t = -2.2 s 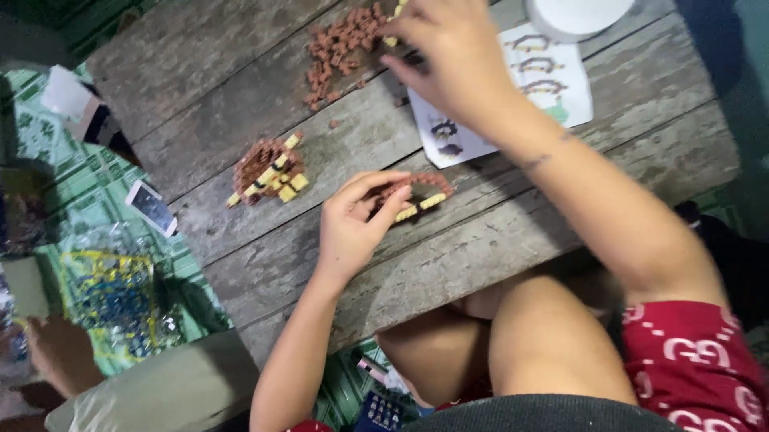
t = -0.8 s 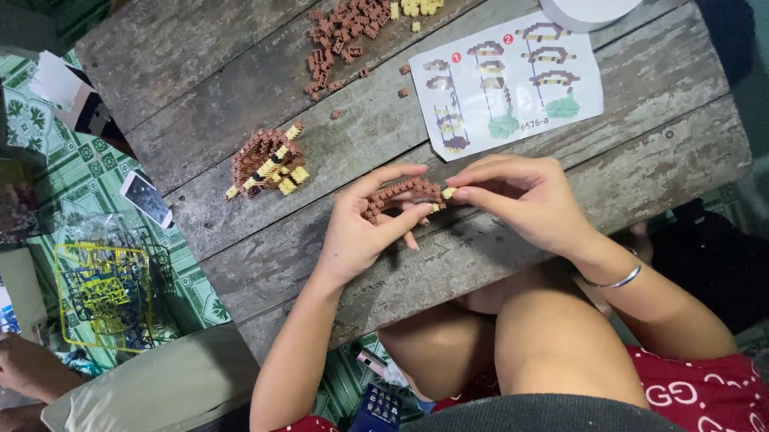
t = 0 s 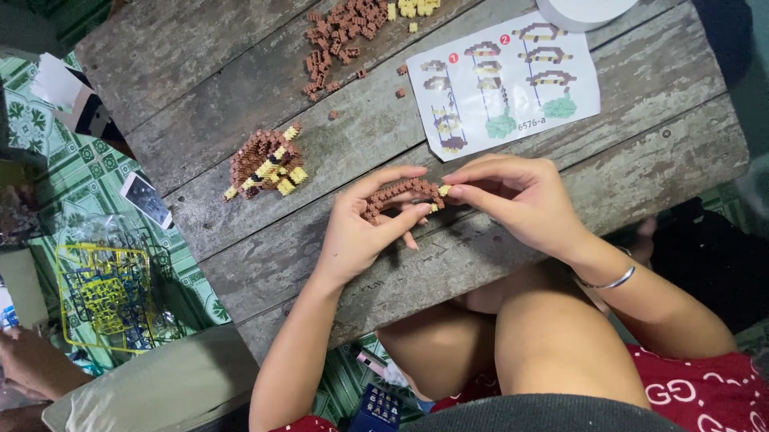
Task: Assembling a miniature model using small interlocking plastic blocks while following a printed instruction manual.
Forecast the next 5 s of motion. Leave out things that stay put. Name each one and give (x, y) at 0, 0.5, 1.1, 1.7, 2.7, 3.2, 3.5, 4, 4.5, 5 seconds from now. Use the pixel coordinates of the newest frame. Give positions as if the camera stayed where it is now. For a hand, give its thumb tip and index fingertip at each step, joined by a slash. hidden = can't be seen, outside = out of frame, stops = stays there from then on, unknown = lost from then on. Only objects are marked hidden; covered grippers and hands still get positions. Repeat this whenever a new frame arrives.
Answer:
brown and yellow ring-shaped block layer: (402, 199) (401, 201) (391, 198) (392, 198) (392, 199) (392, 199) (392, 199) (393, 199) (385, 200) (372, 182)
small yellow block: (443, 190) (441, 191) (424, 183) (424, 184) (426, 184) (424, 185) (424, 186) (425, 186) (391, 162) (359, 140)
small brown block: (400, 92) (400, 92) (418, 134) (438, 180) (436, 181) (434, 183) (434, 183) (434, 183) (394, 173) (354, 163)
left hand: (422, 210)/(420, 167) (422, 206)/(422, 172) (407, 195)/(398, 179) (406, 189)/(398, 169) (411, 190)/(405, 172) (412, 192)/(405, 174) (412, 192)/(405, 172) (412, 195)/(405, 176) (416, 196)/(413, 174) (366, 175)/(376, 142)
right hand: (456, 191)/(449, 180) (453, 192)/(448, 182) (406, 107)/(402, 90) (445, 184)/(438, 171) (443, 188)/(437, 174) (440, 189)/(434, 175) (440, 189)/(434, 175) (439, 189)/(433, 174) (436, 173)/(426, 150) (436, 22)/(433, 12)

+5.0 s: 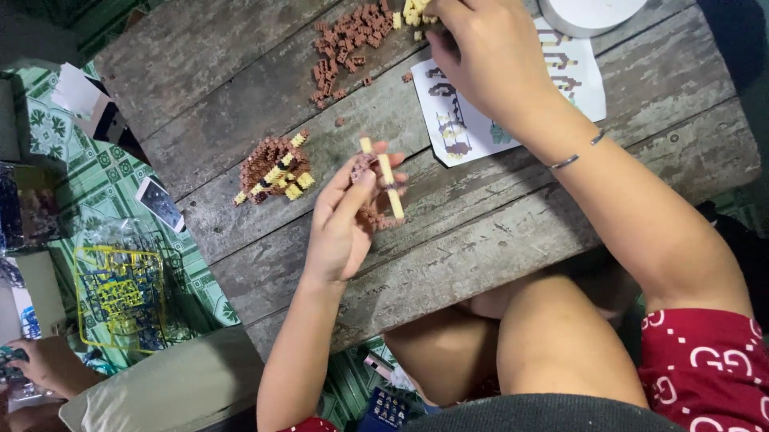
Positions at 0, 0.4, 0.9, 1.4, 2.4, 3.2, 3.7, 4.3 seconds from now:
brown and yellow ring-shaped block layer: (379, 186) (374, 187) (387, 178) (397, 185) (401, 189) (391, 179) (356, 162) (363, 177)
small yellow block: (365, 144) (339, 162) (344, 159) (355, 172) (360, 175) (348, 158) (308, 152) (311, 171)
small brown block: (361, 167) (329, 159) (333, 154) (344, 167) (349, 171) (337, 153) (298, 150) (299, 167)
small yellow block: hidden (433, 21) (446, 203) (439, 206) (438, 205) (432, 192) (403, 167) (411, 182)
small brown block: (406, 77) (406, 77) (406, 77) (406, 77) (406, 77) (406, 77) (418, 128) (433, 192)
left hand: (372, 178)/(383, 146) (362, 171)/(366, 138) (410, 205)/(374, 134) (420, 210)/(395, 143) (422, 212)/(399, 145) (417, 202)/(395, 146) (384, 185)/(352, 148) (402, 189)/(357, 146)
right hand: (442, 28)/(438, 18) (448, 29)/(444, 32) (454, 210)/(449, 197) (449, 212)/(447, 205) (448, 214)/(447, 204) (445, 193)/(443, 177) (404, 93)/(412, 91) (438, 202)/(440, 188)

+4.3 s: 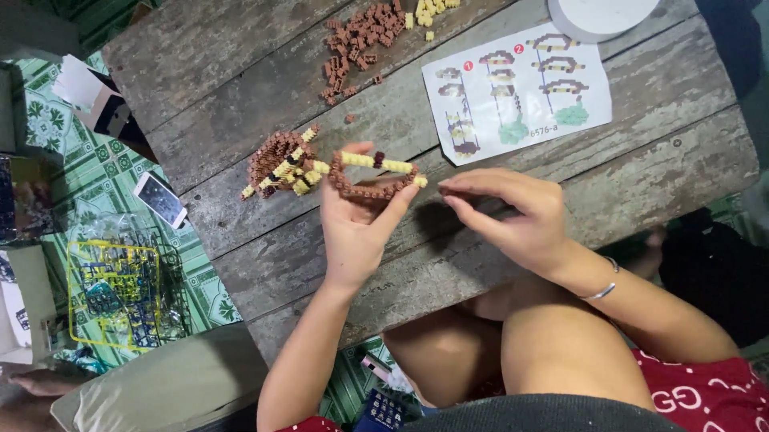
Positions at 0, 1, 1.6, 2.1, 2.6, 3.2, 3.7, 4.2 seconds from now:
brown and yellow ring-shaped block layer: (373, 175) (388, 183) (392, 190) (392, 187) (395, 174) (474, 211) (496, 205) (468, 205)
brown and yellow block figure: (282, 163) (282, 163) (282, 163) (282, 163) (282, 163) (282, 163) (312, 167) (397, 192)
small yellow block: (321, 167) (341, 177) (348, 187) (351, 188) (360, 151) hidden hidden hidden
small brown block: (309, 163) (327, 175) (334, 187) (338, 188) (348, 144) hidden hidden hidden
small yellow block: (419, 181) (432, 191) (434, 191) (434, 188) (432, 201) hidden hidden hidden
left hand: (411, 188)/(367, 144) (425, 198)/(387, 155) (427, 200)/(399, 163) (427, 199)/(416, 182) (428, 206)/(421, 200) (404, 208)/(388, 158) (332, 179)/(301, 137) (406, 229)/(383, 151)
right hand: (446, 201)/(448, 187) (444, 199)/(443, 195) (443, 200)/(445, 197) (443, 192)/(442, 181) (446, 202)/(444, 170) (488, 216)/(476, 177) (517, 227)/(506, 177) (492, 227)/(481, 170)

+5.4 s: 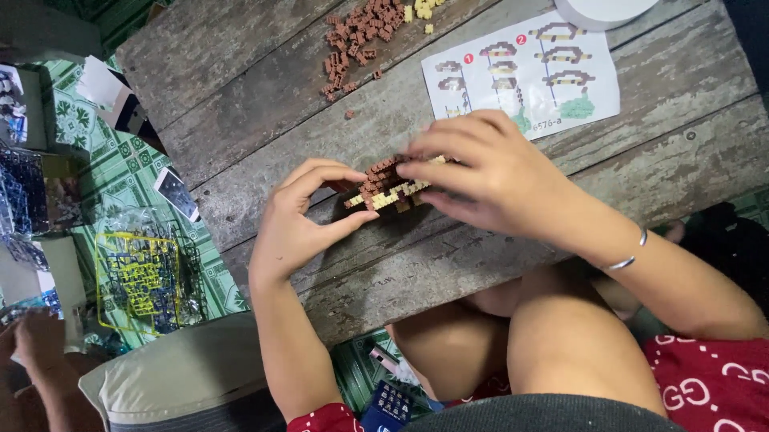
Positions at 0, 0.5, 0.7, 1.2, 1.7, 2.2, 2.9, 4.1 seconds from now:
brown and yellow ring-shaped block layer: (394, 180) (392, 178) (392, 178) (392, 179) (394, 180) (397, 180) (400, 181) (414, 191)
brown and yellow block figure: (387, 192) (387, 190) (387, 190) (389, 190) (392, 189) (396, 191) (401, 191) (414, 188)
left hand: (373, 214)/(364, 181) (372, 212)/(361, 180) (372, 214)/(359, 178) (371, 213)/(363, 179) (373, 213)/(367, 179) (378, 192)/(373, 168) (385, 180)/(390, 168) (394, 193)/(388, 168)
right hand: (425, 194)/(403, 170) (417, 190)/(403, 180) (417, 188)/(404, 180) (417, 192)/(408, 183) (425, 195)/(418, 182) (425, 196)/(422, 185) (431, 197)/(424, 186) (433, 183)/(422, 158)

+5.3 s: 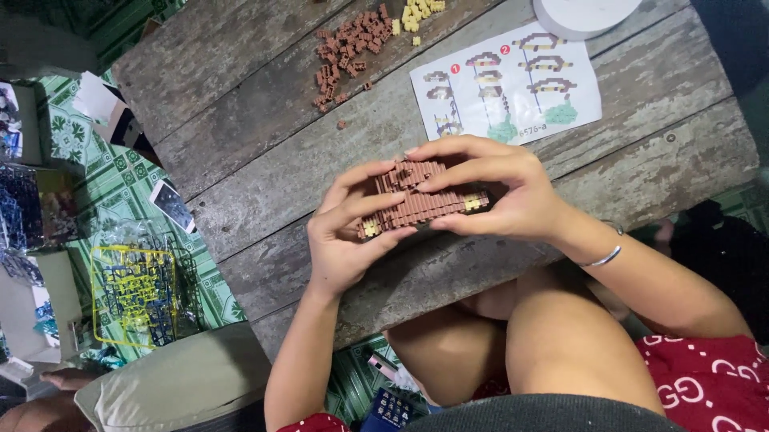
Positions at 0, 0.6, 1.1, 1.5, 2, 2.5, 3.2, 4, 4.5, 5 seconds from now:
brown and yellow ring-shaped block layer: (421, 217) (422, 220) (423, 221) (426, 223) (437, 226) (443, 228) (450, 233) (459, 234) (455, 219) (443, 185)
brown and yellow block figure: (416, 198) (417, 202) (418, 202) (420, 204) (428, 210) (431, 213) (435, 218) (441, 216) (439, 215) (442, 209)
left hand: (415, 230)/(398, 192) (418, 238)/(402, 205) (421, 237)/(403, 212) (421, 242)/(402, 217) (432, 253)/(398, 183) (426, 253)/(407, 198) (436, 258)/(429, 240) (434, 281)/(436, 252) (446, 271)/(415, 226) (425, 225)/(408, 192)
right hand: (432, 221)/(423, 185) (432, 225)/(428, 196) (432, 228)/(426, 197) (436, 235)/(427, 199) (457, 237)/(444, 203) (452, 238)/(440, 208) (459, 245)/(446, 214) (469, 247)/(455, 213) (461, 232)/(444, 195) (464, 221)/(431, 156)

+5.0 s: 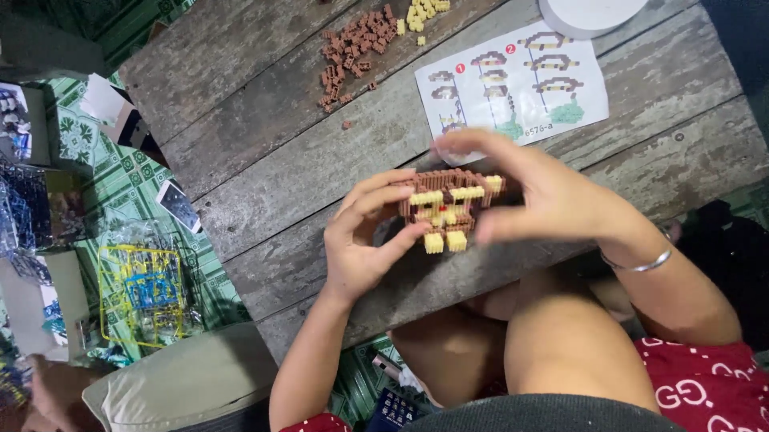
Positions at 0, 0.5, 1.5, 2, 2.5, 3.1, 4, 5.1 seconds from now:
brown and yellow ring-shaped block layer: (447, 186) (445, 191) (445, 188) (449, 190) (452, 185) (449, 194) (438, 229) (460, 254)
brown and yellow block figure: (446, 210) (447, 213) (451, 204) (453, 207) (455, 203) (454, 211) (436, 232) (457, 249)
left hand: (429, 226)/(412, 193) (438, 247)/(419, 190) (437, 232)/(422, 192) (439, 239)/(417, 210) (449, 260)/(415, 208) (452, 272)/(423, 199) (422, 248)/(422, 245) (446, 285)/(455, 279)
right hand: (468, 222)/(435, 157) (471, 235)/(466, 183) (477, 212)/(486, 172) (474, 213)/(482, 172) (487, 219)/(493, 170) (484, 229)/(492, 180) (511, 240)/(503, 160) (517, 254)/(466, 223)

